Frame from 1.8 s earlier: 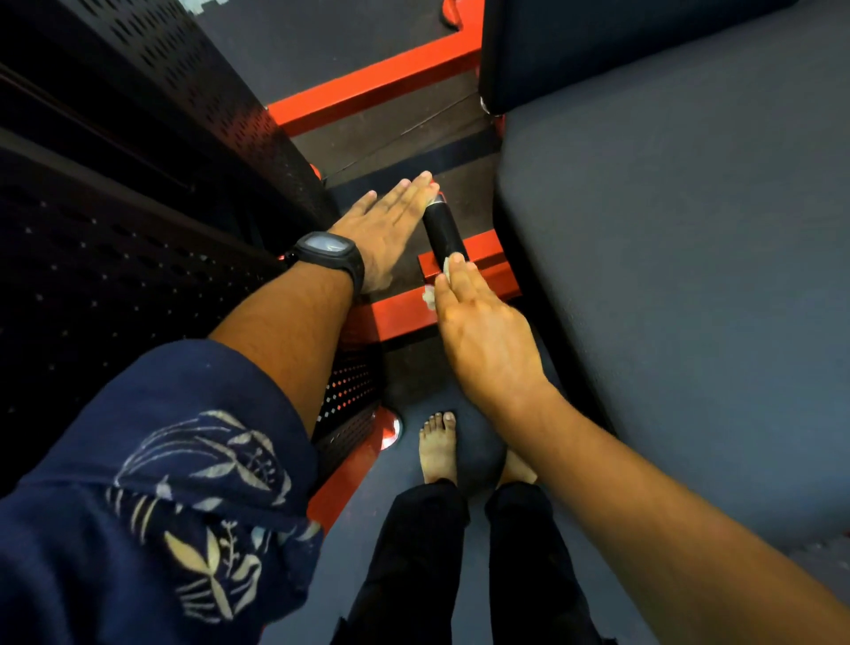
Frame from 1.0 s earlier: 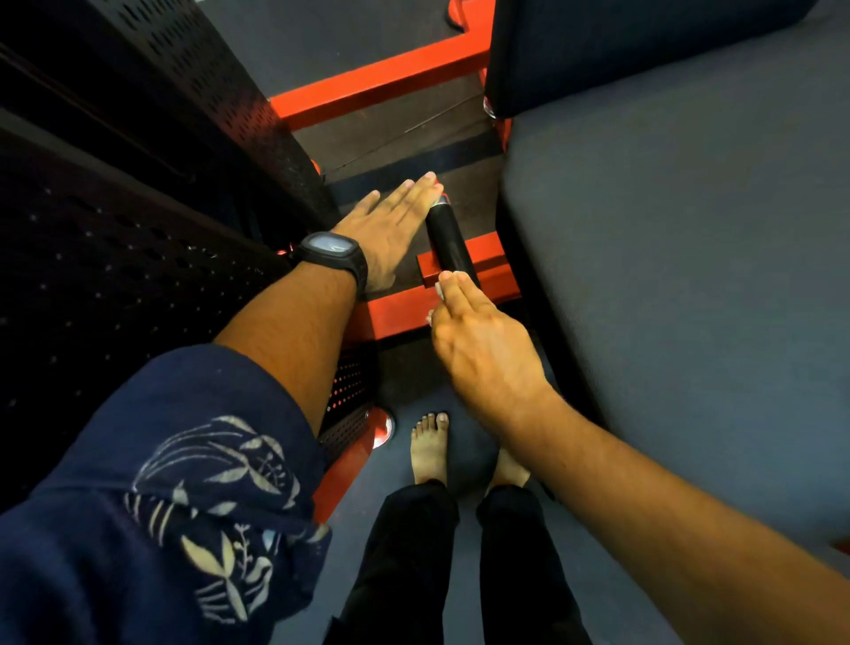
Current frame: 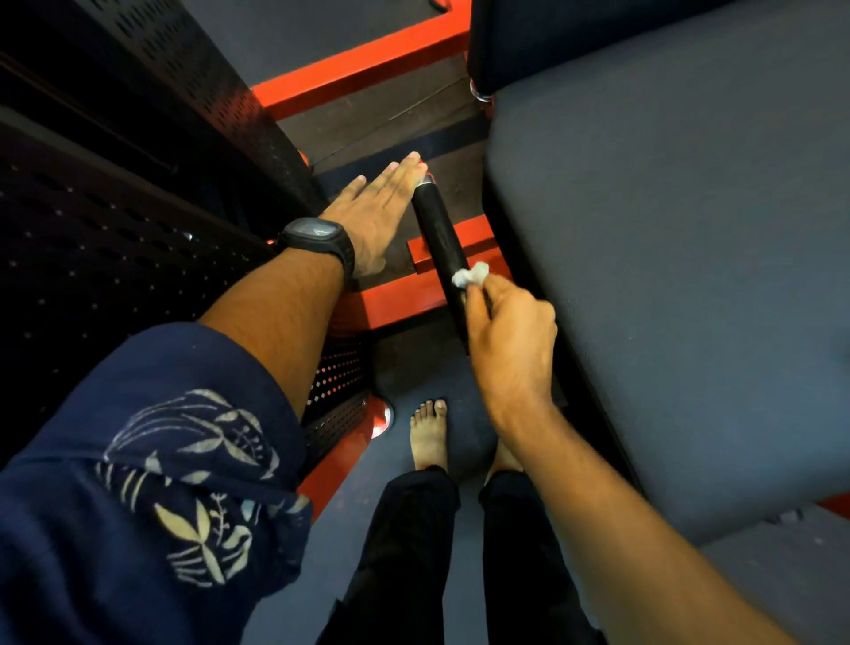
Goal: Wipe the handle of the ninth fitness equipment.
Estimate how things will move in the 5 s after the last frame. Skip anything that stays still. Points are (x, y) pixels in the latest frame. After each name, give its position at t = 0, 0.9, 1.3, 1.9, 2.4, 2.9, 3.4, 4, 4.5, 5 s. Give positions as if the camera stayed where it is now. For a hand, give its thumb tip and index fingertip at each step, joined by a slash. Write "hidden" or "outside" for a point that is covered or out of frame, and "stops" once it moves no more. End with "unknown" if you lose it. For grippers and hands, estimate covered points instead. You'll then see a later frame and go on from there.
crumpled white wipe: (470, 275) (455, 302) (443, 256) (444, 236) (444, 221) (471, 269) (468, 299) (449, 271) hidden hidden
left hand: (359, 246)/(417, 160) (365, 249)/(416, 162) (368, 251)/(416, 161) (384, 246)/(416, 161) (367, 252)/(418, 160) (359, 245)/(418, 161) (361, 247)/(418, 163) (368, 250)/(419, 161) (377, 237)/(419, 161) (384, 236)/(415, 159)
right hand: (478, 274)/(467, 280) (464, 349)/(460, 322) (413, 304)/(408, 287) (435, 215)/(427, 213) (450, 217)/(435, 214) (473, 269)/(474, 267) (478, 332)/(475, 311) (436, 331)/(431, 308) (427, 264)/(426, 267) (438, 241)/(411, 233)

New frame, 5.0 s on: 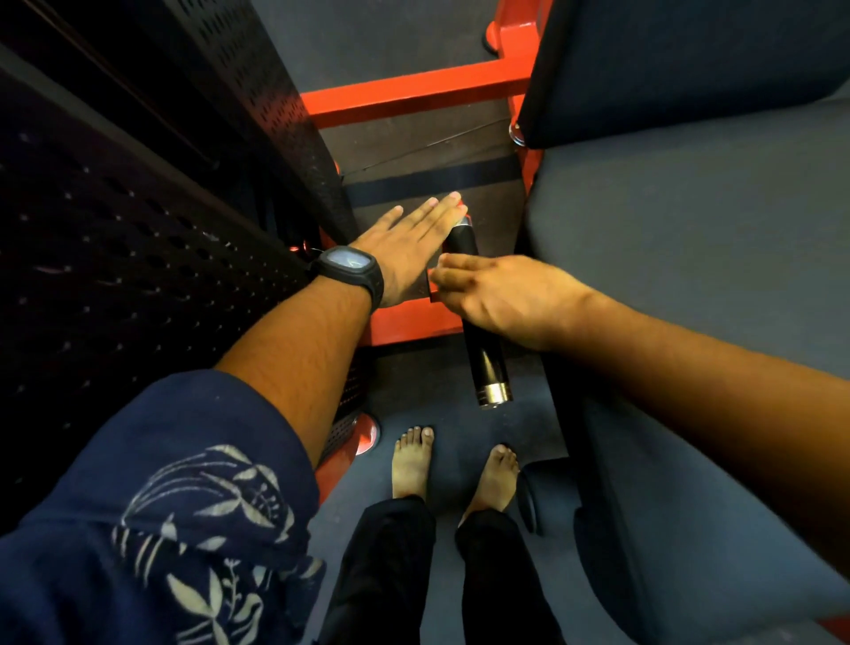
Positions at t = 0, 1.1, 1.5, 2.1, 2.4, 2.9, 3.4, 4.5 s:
crumpled white wipe: hidden (494, 309) (501, 321) (498, 290) (473, 274) (482, 296) (533, 365) hidden
left hand: (410, 265)/(456, 198) (388, 265)/(456, 197) (389, 265)/(458, 200) (390, 269)/(458, 200) (401, 265)/(458, 199) (393, 274)/(459, 199) (457, 304)/(493, 256) unknown
right hand: (468, 283)/(440, 269) (504, 302)/(491, 311) (515, 330)/(508, 342) (471, 333)/(474, 310) (442, 322)/(442, 307) (459, 340)/(449, 326) (546, 361)/(541, 356) unknown

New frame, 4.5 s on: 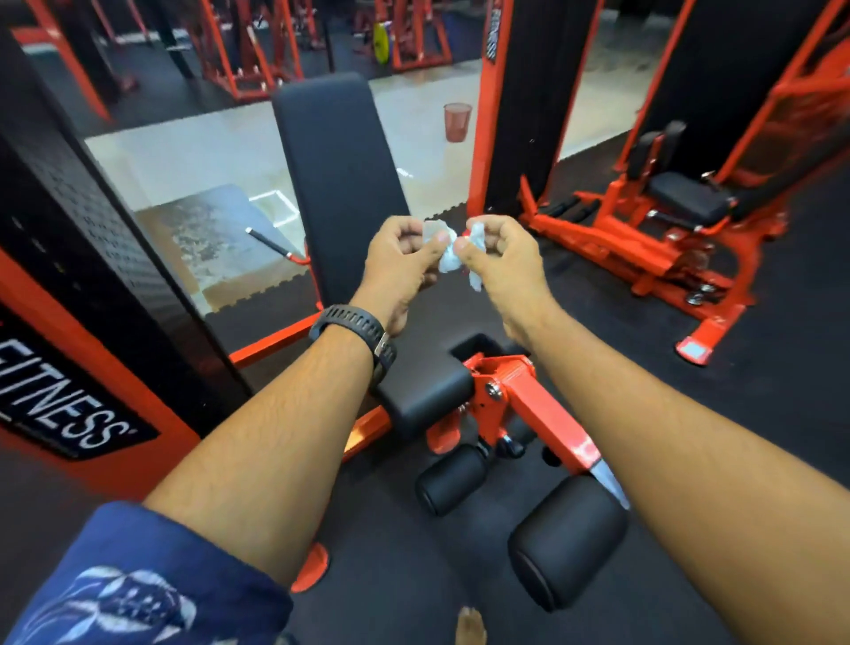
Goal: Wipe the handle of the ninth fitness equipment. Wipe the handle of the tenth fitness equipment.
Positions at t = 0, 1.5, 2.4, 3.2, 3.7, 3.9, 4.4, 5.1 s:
crumpled white wipe: (454, 249) outside (638, 95) (450, 108) (383, 143) (362, 170) (342, 217) (341, 226)
left hand: (444, 238)/(430, 230) outside (625, 89)/(626, 86) (441, 111)/(432, 111) (386, 154)/(373, 157) (368, 181)/(355, 184) (357, 226)/(337, 227) (360, 236)/(337, 234)
right hand: (459, 244)/(468, 231) outside (637, 90)/(634, 81) (447, 109)/(445, 106) (378, 142)/(377, 142) (361, 169)/(356, 170) (348, 217)/(339, 219) (346, 221)/(338, 226)

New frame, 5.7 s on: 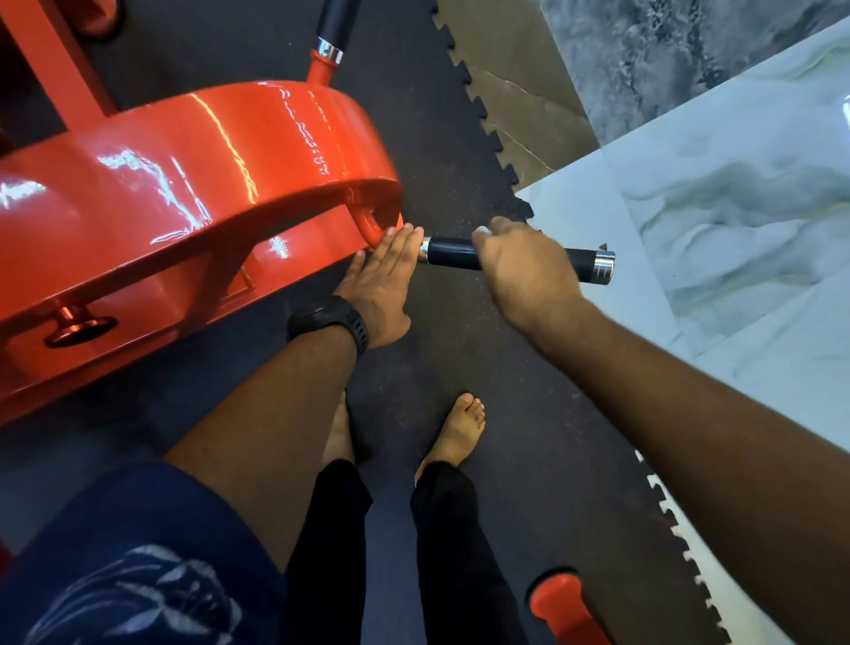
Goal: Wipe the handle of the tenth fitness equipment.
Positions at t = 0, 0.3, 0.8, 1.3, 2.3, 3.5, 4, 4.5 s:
crumpled white wipe: (482, 233) (488, 244) (518, 248) (512, 233) hidden (517, 240) (540, 244) (489, 223)
right hand: (501, 259)/(487, 232) (510, 270)/(496, 235) (533, 301)/(533, 251) (504, 283)/(495, 229) (509, 257)/(499, 231) (536, 291)/(539, 223) (537, 303)/(544, 234) (470, 271)/(473, 233)

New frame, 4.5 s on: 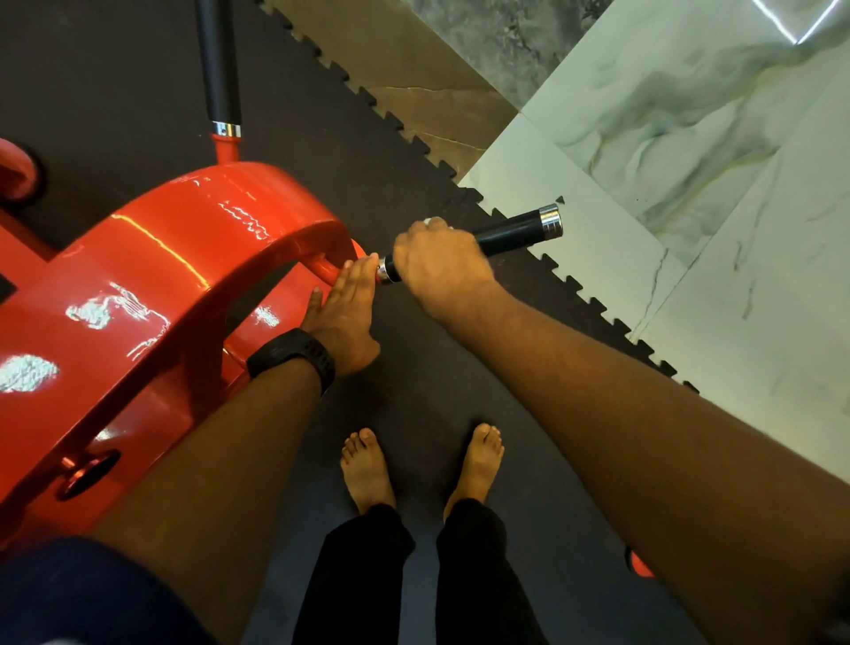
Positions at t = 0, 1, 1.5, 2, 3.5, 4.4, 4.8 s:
crumpled white wipe: (429, 222) (469, 279) (423, 273) (477, 269) (509, 194) (421, 225) (450, 215)
right hand: (430, 272)/(419, 236) (490, 264)/(512, 250) (434, 268)/(445, 251) (493, 265)/(499, 240) (511, 257)/(510, 195) (432, 283)/(416, 230) (428, 260)/(423, 231)

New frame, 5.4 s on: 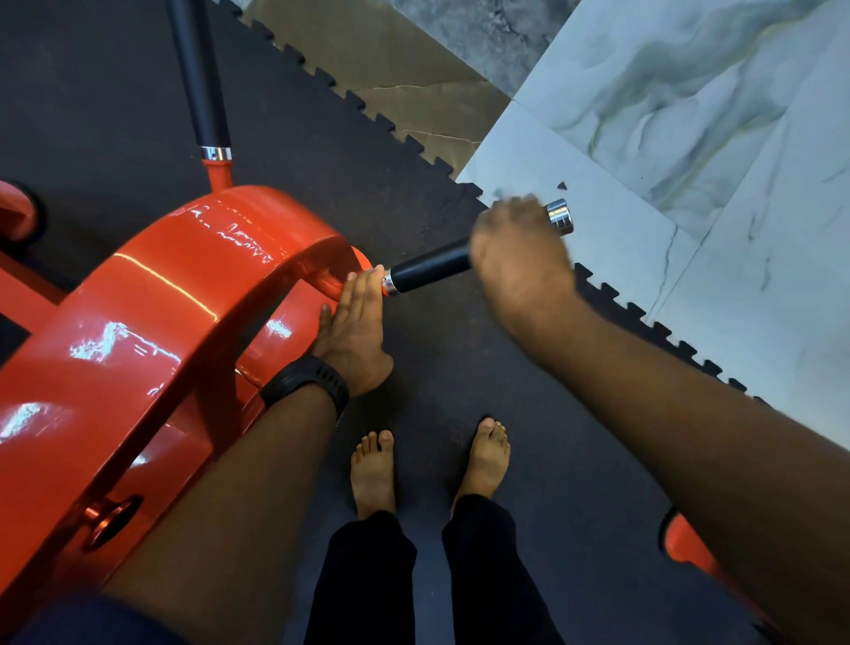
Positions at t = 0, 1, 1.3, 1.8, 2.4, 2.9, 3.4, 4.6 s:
crumpled white wipe: (488, 211) (481, 263) (455, 280) (420, 278) (463, 221) (454, 261) (336, 151) (155, 79)
left hand: (375, 357)/(373, 266) (372, 355)/(372, 265) (372, 357)/(373, 267) (383, 356)/(368, 269) (376, 357)/(372, 266) (397, 336)/(384, 255) (326, 235)/(234, 132) (247, 169)/(138, 135)
right hand: (506, 257)/(503, 213) (503, 262)/(500, 240) (480, 275)/(479, 246) (443, 276)/(442, 267) (477, 272)/(461, 222) (470, 280)/(449, 221) (342, 120)/(352, 109) (202, 78)/(150, 87)

